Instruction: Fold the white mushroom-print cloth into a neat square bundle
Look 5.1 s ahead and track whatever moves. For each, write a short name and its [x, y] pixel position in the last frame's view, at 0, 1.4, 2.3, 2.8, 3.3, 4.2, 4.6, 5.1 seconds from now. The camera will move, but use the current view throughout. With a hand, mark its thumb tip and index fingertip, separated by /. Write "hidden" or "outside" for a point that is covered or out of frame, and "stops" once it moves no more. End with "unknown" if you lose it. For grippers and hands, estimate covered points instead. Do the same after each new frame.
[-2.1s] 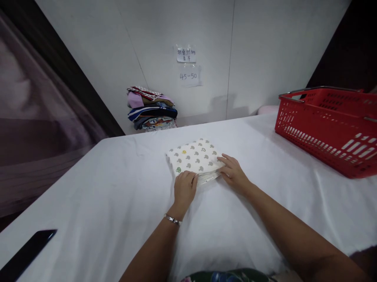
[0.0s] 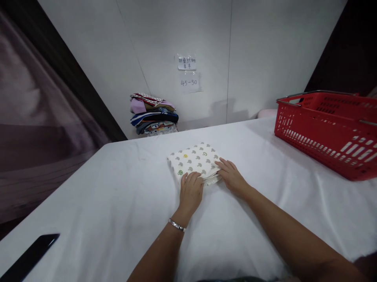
right hand: [226, 175]/[217, 176] [224, 173]/[220, 171] [231, 170]/[226, 173] [224, 173]/[218, 171] [223, 176]/[216, 173] [219, 175]/[213, 174] [221, 174]/[216, 174] [223, 175]/[217, 175]

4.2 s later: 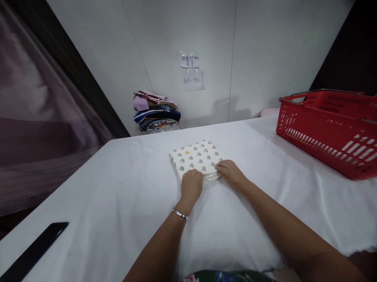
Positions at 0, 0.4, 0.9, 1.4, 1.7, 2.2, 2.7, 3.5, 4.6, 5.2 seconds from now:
left hand: [202, 175]/[202, 179] [204, 177]/[204, 176] [198, 180]/[203, 175] [198, 180]/[204, 176] [198, 182]/[203, 178] [201, 182]/[204, 181] [200, 180]/[202, 180] [202, 181]/[203, 177] [200, 185]/[203, 179] [199, 185]/[202, 179]
right hand: [219, 172]/[214, 170] [221, 170]/[216, 170] [223, 171]/[217, 172] [222, 171]/[216, 172] [223, 171]/[216, 172] [222, 173]/[215, 171] [232, 168]/[225, 162] [226, 162]/[226, 160] [222, 161]/[226, 162] [223, 162]/[223, 162]

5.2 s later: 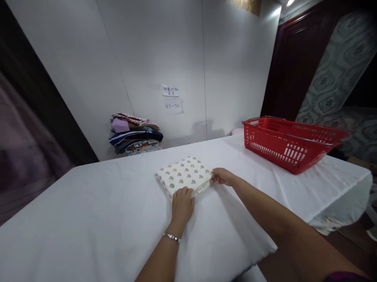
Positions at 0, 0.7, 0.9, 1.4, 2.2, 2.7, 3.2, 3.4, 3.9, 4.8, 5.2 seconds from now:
left hand: [192, 198]/[194, 192] [192, 199]/[193, 195] [192, 199]/[193, 195] [191, 198]/[193, 193] [190, 199]/[193, 193] [190, 199]/[194, 192] [182, 205]/[188, 196] [181, 205]/[186, 195] [182, 203]/[179, 201] stops
right hand: [211, 173]/[210, 173] [208, 180]/[210, 179] [208, 181]/[210, 178] [208, 182]/[208, 178] [214, 178]/[213, 177] [211, 175]/[213, 175] [212, 176]/[212, 174] [213, 177]/[213, 176] [213, 177]/[213, 177] [213, 177]/[213, 176] [212, 173]/[213, 174]

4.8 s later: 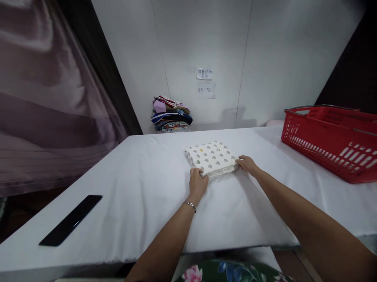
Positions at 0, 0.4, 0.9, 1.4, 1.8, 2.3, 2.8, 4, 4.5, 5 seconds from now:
left hand: [205, 176]/[203, 173] [203, 176]/[202, 174] [205, 175]/[203, 172] [205, 173]/[202, 171] [209, 171]/[208, 166] [208, 170]/[208, 170] [203, 172]/[206, 171] [204, 176]/[206, 174] [203, 177]/[205, 174] [203, 175]/[203, 174]
right hand: [236, 161]/[236, 161] [236, 158]/[236, 158] [235, 151]/[235, 152] [234, 155]/[234, 154] [234, 151]/[234, 151] [233, 155]/[235, 156] [232, 157]/[235, 160] [235, 162]/[237, 159] [234, 161]/[236, 162] [235, 164]/[235, 163]

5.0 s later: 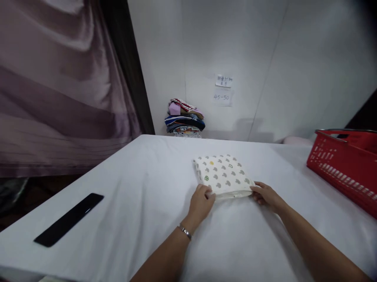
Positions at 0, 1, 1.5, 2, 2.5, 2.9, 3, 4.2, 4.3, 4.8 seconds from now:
white mushroom-print cloth: [224, 175] [222, 174] [221, 173] [216, 170] [215, 171] [220, 181] [221, 182] [219, 178] [219, 178] [221, 181]
left hand: [211, 194]/[212, 192] [202, 158]/[195, 154] [203, 154]/[197, 150] [205, 153]/[201, 150] [202, 161]/[202, 154] [204, 165]/[211, 161] [204, 166]/[210, 161] [191, 175]/[192, 175] [191, 174]/[191, 174] [195, 170]/[194, 172]
right hand: [250, 187]/[250, 186] [249, 184]/[247, 184] [235, 159]/[237, 156] [240, 161]/[239, 154] [239, 166]/[235, 165] [255, 187]/[249, 182] [255, 186]/[249, 182] [209, 172]/[207, 165] [206, 167]/[205, 160] [205, 167]/[206, 161]

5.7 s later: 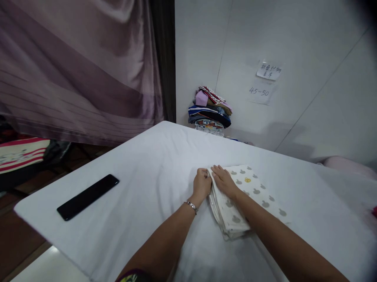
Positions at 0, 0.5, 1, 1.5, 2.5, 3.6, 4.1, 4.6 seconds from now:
left hand: [209, 177]/[207, 171] [207, 177]/[205, 171] [208, 179]/[206, 168] [208, 181]/[205, 167] [207, 179]/[202, 167] [206, 173]/[204, 168] [215, 189]/[205, 172] [217, 199]/[207, 179]

